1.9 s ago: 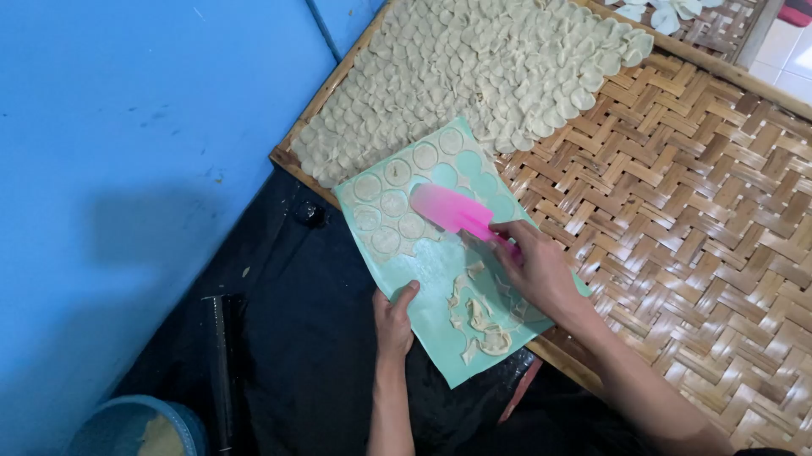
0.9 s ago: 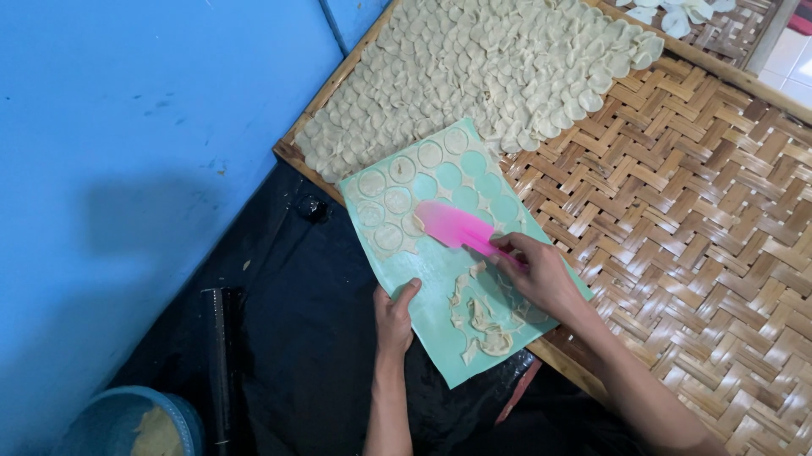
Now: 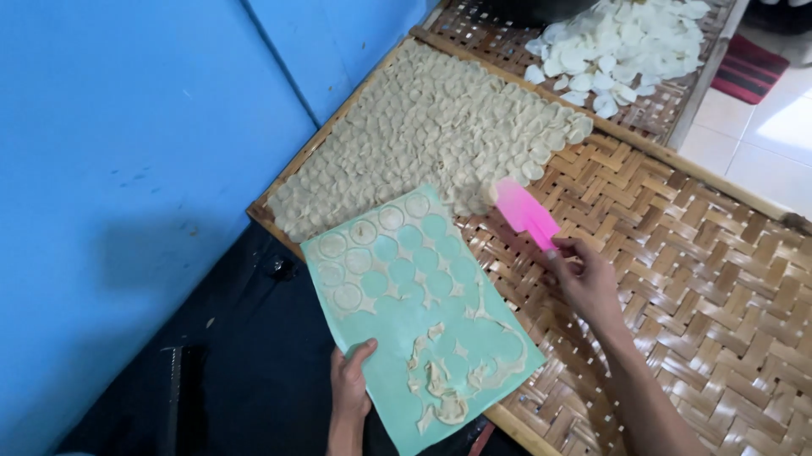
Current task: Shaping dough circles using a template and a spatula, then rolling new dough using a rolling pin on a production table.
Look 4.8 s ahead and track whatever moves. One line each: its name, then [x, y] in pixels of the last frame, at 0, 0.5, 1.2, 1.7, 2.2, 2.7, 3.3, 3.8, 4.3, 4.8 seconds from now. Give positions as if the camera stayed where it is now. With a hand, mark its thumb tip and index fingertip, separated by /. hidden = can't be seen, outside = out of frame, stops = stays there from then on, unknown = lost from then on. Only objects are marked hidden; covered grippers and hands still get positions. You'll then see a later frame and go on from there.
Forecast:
mint green plastic sheet: [419, 317] [439, 296] [452, 296] [456, 295] [457, 300] [464, 297] [459, 301] [464, 302] stops
pink spatula: [532, 218] [567, 161] [514, 225] [443, 274] [444, 279] [439, 283] [488, 251] [516, 229] [575, 166] [593, 177]
dough circle: [494, 191] [531, 138] hidden hidden hidden hidden hidden hidden hidden hidden
dough circle: [346, 296] [346, 296] [346, 296] [346, 296] [346, 296] [395, 270] [451, 222] [478, 199] [544, 142] [547, 152]
left hand: [372, 340]/[375, 325] [393, 318]/[395, 308] [404, 319]/[406, 301] [410, 317]/[413, 302] [409, 321]/[414, 307] [416, 320]/[421, 308] [419, 324]/[421, 308] [417, 323]/[421, 308] [417, 325]/[420, 313] [418, 329]/[421, 317]
right hand: [550, 253]/[552, 244] [579, 191]/[586, 185] [542, 259]/[546, 246] [470, 307]/[475, 291] [468, 313]/[475, 300] [473, 319]/[469, 307] [518, 291]/[511, 286] [543, 270]/[536, 263] [587, 199]/[595, 193] [602, 206]/[614, 197]

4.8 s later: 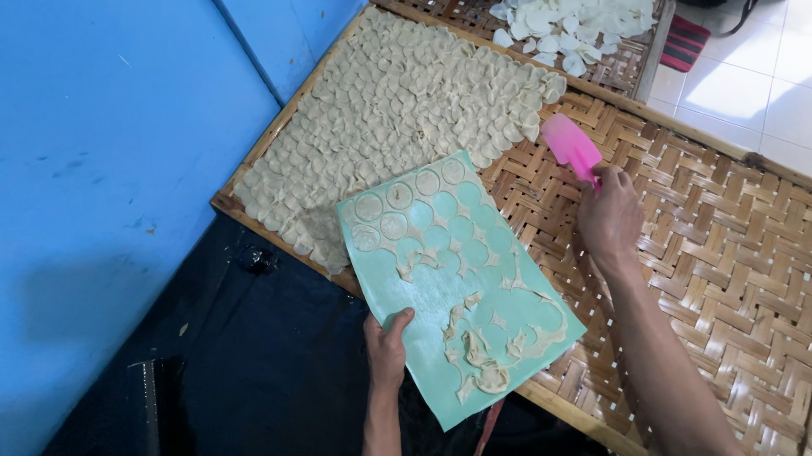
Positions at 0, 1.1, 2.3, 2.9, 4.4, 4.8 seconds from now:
mint green plastic sheet: [454, 288] [432, 375] [415, 390] [410, 386] [410, 376] [410, 379]
pink spatula: [577, 152] [432, 269] [400, 292] [389, 291] [404, 238] [406, 230]
dough circle: [428, 182] [428, 182] [428, 182] [428, 182] [355, 239] [359, 231]
left hand: [407, 310]/[409, 298] [383, 426]/[374, 409] [379, 448]/[358, 433] [377, 448]/[354, 436] stops
right hand: [586, 181]/[597, 172] [474, 287]/[468, 272] [442, 315]/[434, 295] [434, 314]/[428, 294] [438, 259]/[436, 245] [438, 250]/[438, 239]

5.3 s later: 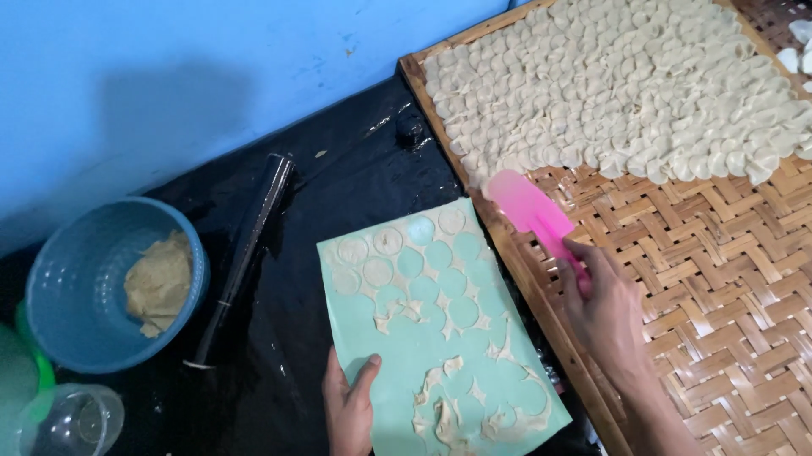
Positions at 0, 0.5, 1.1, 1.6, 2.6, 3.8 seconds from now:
pink spatula: [535, 214] [448, 253] [436, 253] [442, 254] [551, 211] [422, 275]
dough circle: [387, 241] [387, 241] [380, 243] [389, 240] [505, 186] [501, 191]
right hand: [563, 263]/[570, 245] [484, 295]/[483, 273] [468, 288]/[469, 273] [481, 296]/[476, 280] [572, 255]/[583, 238] [461, 306]/[459, 288]

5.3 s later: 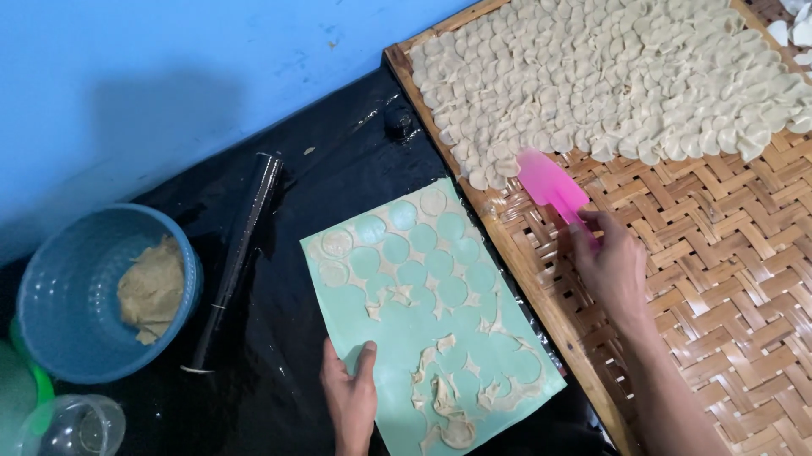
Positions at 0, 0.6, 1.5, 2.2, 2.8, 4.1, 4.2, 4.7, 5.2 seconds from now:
pink spatula: [556, 189] [488, 225] [483, 217] [481, 209] [559, 187] [402, 247] [400, 247] [391, 253] [483, 220]
dough circle: [433, 201] [433, 201] [433, 201] [439, 183] [520, 158] hidden hidden hidden hidden
dough circle: [336, 242] [336, 242] [336, 242] [336, 242] [336, 242] [336, 242] [336, 242] [335, 250] [435, 201]
right hand: [574, 228]/[580, 217] [518, 263]/[522, 246] [509, 253]/[515, 239] [516, 253]/[510, 246] [581, 228]/[582, 218] [441, 283]/[441, 264] [436, 281]/[436, 263] [424, 284]/[426, 267] [515, 267]/[513, 255]

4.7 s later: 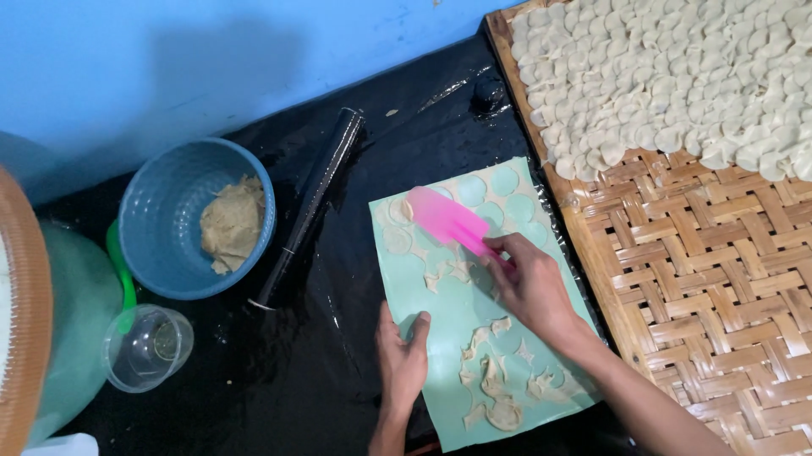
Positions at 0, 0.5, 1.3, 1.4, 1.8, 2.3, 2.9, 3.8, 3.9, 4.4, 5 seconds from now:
pink spatula: [457, 223] [560, 206] [691, 187] [693, 184] [688, 181] [701, 177] [461, 244] [474, 243] [519, 225] [694, 186] [720, 182]
dough circle: [402, 210] [514, 177] [642, 148] [642, 148] [639, 136] [656, 129] hidden hidden hidden hidden hidden
dough circle: [397, 239] [397, 239] [397, 239] [397, 239] [397, 239] [397, 239] [397, 239] [421, 228] [469, 200] [665, 142] hidden
right hand: [485, 261]/[489, 244] [586, 262]/[585, 248] [701, 240]/[714, 228] [701, 239]/[716, 226] [698, 236]/[707, 222] [711, 243]/[725, 211] [499, 289]/[500, 263] [516, 292]/[506, 277] [554, 282]/[547, 265] [700, 240]/[710, 224] [724, 247]/[742, 232]

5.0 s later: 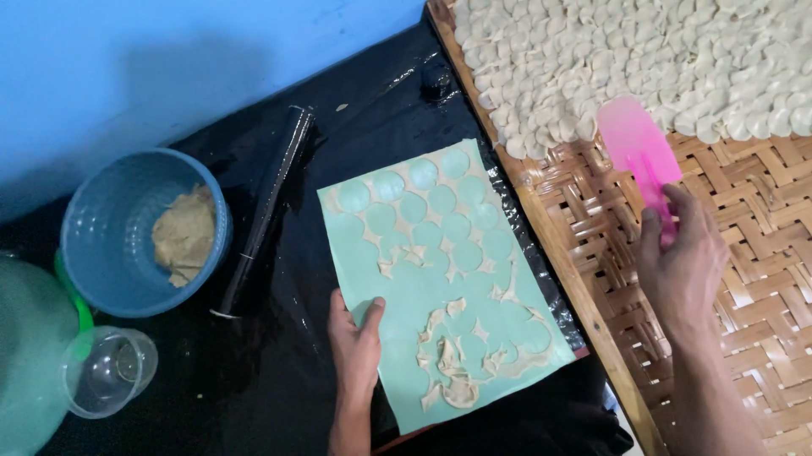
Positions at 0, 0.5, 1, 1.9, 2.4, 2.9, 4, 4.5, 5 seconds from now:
mint green plastic sheet: [439, 281] [367, 234] [370, 238] [373, 243] [380, 250] [387, 253] [404, 278] [393, 258] [380, 238]
pink spatula: [643, 152] [514, 256] [447, 222] [466, 192] [406, 221] [405, 200] [374, 161] [448, 226] [444, 277]
dough scraps: [472, 241] [472, 241] [414, 212] [433, 176] [363, 201] [363, 197] [351, 168] [410, 235] [406, 228]
left hand: [380, 301]/[366, 286] [310, 251]/[283, 231] [312, 255]/[280, 224] [315, 260]/[286, 230] [320, 263]/[291, 232] [324, 264]/[294, 236] [343, 271]/[317, 233] [333, 260]/[309, 228] [316, 251]/[298, 226]
right hand: [653, 212]/[666, 197] [557, 299]/[558, 272] [474, 246]/[479, 232] [493, 226]/[493, 205] [466, 258]/[435, 222] [436, 225]/[426, 204] [409, 189]/[399, 167] [503, 248]/[483, 226] [505, 318]/[489, 290]

